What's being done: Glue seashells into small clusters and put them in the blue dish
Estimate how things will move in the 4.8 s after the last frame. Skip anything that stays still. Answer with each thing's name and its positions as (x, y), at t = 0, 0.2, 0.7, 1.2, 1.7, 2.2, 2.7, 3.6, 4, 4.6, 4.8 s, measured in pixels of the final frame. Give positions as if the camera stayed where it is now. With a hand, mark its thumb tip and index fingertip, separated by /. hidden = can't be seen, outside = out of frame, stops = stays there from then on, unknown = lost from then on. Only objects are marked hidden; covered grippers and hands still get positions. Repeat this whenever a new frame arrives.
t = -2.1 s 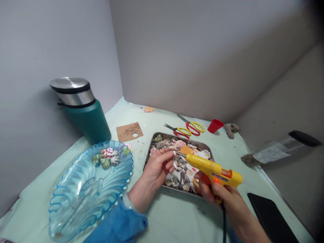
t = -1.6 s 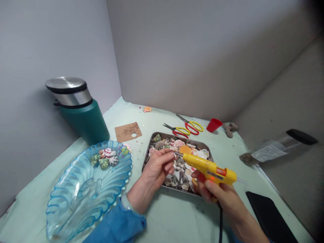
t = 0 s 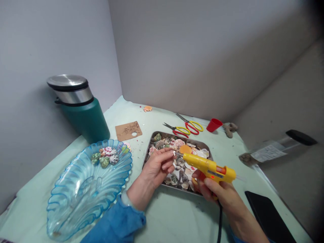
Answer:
yellow hot glue gun: (209, 169) (208, 169) (208, 169) (208, 168) (204, 170) (188, 181) (190, 174) stops
small pale seashell cluster: (174, 153) (174, 153) (173, 153) (174, 153) (168, 148) (168, 148) (169, 150) (174, 152) stops
left hand: (177, 153)/(173, 153) (178, 153)/(173, 152) (179, 154)/(174, 152) (179, 154)/(174, 153) (172, 148)/(168, 147) (173, 148)/(168, 147) (173, 148)/(168, 148) (176, 150)/(171, 148) (179, 152)/(173, 152) stops
right hand: (202, 176)/(193, 177) (202, 177)/(192, 178) (201, 177)/(192, 177) (201, 175)/(193, 175) (203, 175)/(200, 168) (187, 164)/(186, 166) (176, 157)/(173, 157) (180, 154)/(179, 155) (185, 154)/(178, 155) (183, 153)/(181, 155) (179, 153)/(180, 159)

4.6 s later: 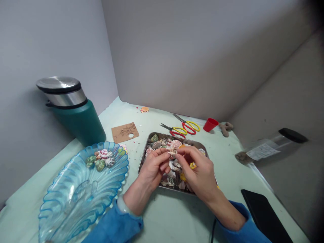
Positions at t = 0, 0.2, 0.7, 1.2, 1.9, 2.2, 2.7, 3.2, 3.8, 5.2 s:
right hand: (179, 154)/(177, 156) (176, 154)/(177, 160) (174, 155)/(179, 162) (173, 158)/(177, 162) (174, 157)/(173, 158) (178, 153)/(177, 157) (179, 154)/(177, 157) (176, 152)/(174, 153) (176, 152)/(176, 156) (180, 151)/(181, 160)

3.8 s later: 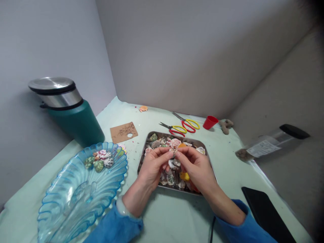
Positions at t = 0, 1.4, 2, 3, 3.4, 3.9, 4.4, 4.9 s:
left hand: (177, 152)/(171, 152) (173, 151)/(169, 151) (177, 153)/(173, 148) (173, 149)/(170, 152) (174, 148)/(170, 152) (174, 148)/(171, 145) (177, 152)/(172, 149) (176, 150)/(174, 152)
right hand: (175, 151)/(175, 155) (178, 150)/(181, 159) (178, 151)/(180, 160) (176, 152)/(175, 156) (176, 152)/(176, 156) (177, 151)/(179, 157) (178, 150)/(179, 152) (176, 152)/(177, 154)

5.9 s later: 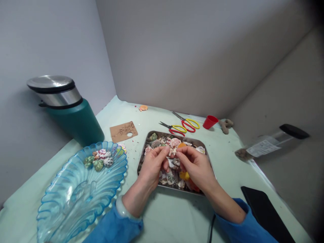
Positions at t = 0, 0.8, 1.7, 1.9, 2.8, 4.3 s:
left hand: (172, 146)/(171, 155) (172, 147)/(171, 152) (176, 151)/(171, 148) (175, 150)/(170, 149) (175, 151)/(173, 149) (172, 147)/(172, 147)
right hand: (176, 152)/(175, 156) (178, 148)/(180, 154) (178, 150)/(179, 157) (179, 149)/(178, 152) (176, 152)/(174, 148) (179, 151)/(178, 154)

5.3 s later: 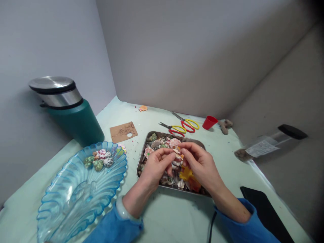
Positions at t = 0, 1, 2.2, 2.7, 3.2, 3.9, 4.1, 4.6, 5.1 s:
small pale seashell cluster: (177, 152) (175, 154) (174, 151) (175, 152) (173, 159) (97, 152) (104, 150) (98, 154) (98, 154)
left hand: (179, 153)/(175, 154) (174, 149)/(172, 152) (173, 149)/(171, 153) (173, 149)/(171, 153) (173, 160)/(167, 159) (101, 151)/(97, 149) (105, 151)/(103, 151) (98, 146)/(101, 143) (147, 200)/(150, 209)
right hand: (182, 149)/(179, 147) (180, 152)/(179, 156) (179, 154)/(176, 154) (177, 158)/(174, 152) (174, 163)/(170, 156) (168, 178)/(164, 177) (169, 178)/(163, 177) (169, 177)/(163, 179) (179, 176)/(174, 174)

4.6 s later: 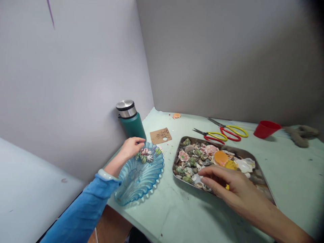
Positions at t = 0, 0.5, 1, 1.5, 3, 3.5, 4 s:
yellow hot glue gun: (231, 167) (231, 167) (233, 181) (230, 176) (290, 167) (278, 170) (282, 176)
left hand: (143, 145)/(145, 142) (182, 193)/(185, 203) (182, 202)/(183, 205) (181, 198)/(180, 202) unknown
right hand: (203, 177)/(198, 180) (214, 178)/(209, 177) (260, 202)/(263, 195) (246, 190)/(242, 177) (256, 170)/(256, 166) (249, 171)/(252, 170) (254, 180)/(259, 186)

